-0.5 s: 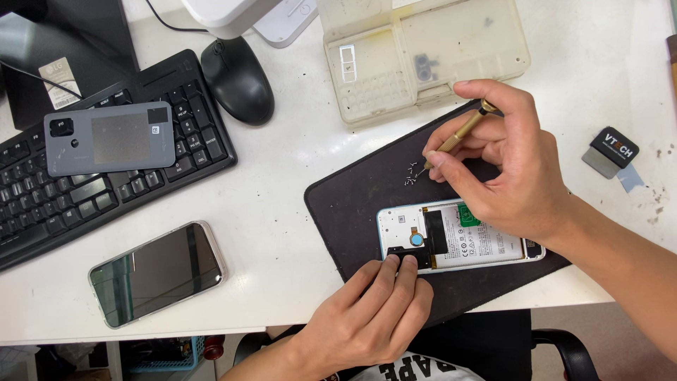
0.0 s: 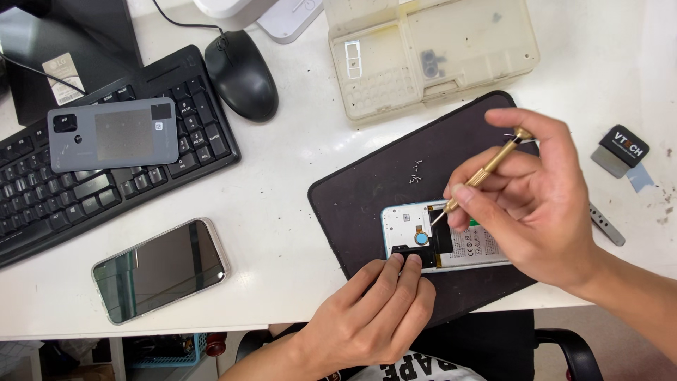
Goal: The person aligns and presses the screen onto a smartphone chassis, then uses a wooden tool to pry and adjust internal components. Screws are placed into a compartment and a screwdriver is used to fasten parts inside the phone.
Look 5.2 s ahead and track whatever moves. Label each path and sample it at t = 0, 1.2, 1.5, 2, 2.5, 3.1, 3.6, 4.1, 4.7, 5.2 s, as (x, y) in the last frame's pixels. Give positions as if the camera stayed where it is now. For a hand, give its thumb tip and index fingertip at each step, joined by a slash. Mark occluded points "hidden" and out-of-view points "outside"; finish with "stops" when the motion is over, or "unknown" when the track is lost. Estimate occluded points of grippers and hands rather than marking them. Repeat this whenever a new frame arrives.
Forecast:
gold precision screwdriver: (479, 176) (468, 205) (441, 241) hidden hidden hidden hidden (535, 143) (482, 146) (472, 156)
tiny dark screw: (432, 224) (429, 239) hidden hidden hidden hidden hidden hidden hidden hidden
left hand: (419, 288)/(417, 278) (419, 286)/(417, 275) (416, 285)/(416, 275) (410, 286)/(414, 277) (404, 294)/(415, 283) (395, 290)/(407, 273) (416, 293)/(412, 272) (412, 289)/(416, 272) (417, 287)/(419, 269) (413, 282)/(418, 269)
right hand: (466, 190)/(489, 117) (451, 220)/(474, 159) (439, 258)/(432, 220) (493, 266)/(429, 246) (476, 259)/(436, 240) (472, 247)/(452, 239) (466, 259)/(438, 236) (523, 150)/(556, 84) (469, 150)/(483, 101) (460, 162)/(472, 114)

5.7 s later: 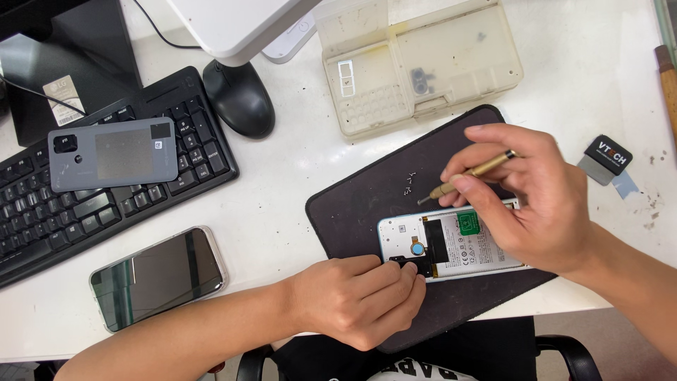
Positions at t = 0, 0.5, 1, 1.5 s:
gold precision screwdriver: (470, 175) (490, 214) (484, 213) (480, 218)
tiny dark screw: (419, 203) (427, 243) (424, 242) (418, 249)
left hand: (412, 295)/(413, 277) (426, 257)/(415, 228) (422, 250)/(417, 242) (420, 250)/(417, 241)
right hand: (463, 180)/(474, 134) (489, 215)/(509, 164) (481, 219)/(499, 167) (479, 222)/(493, 168)

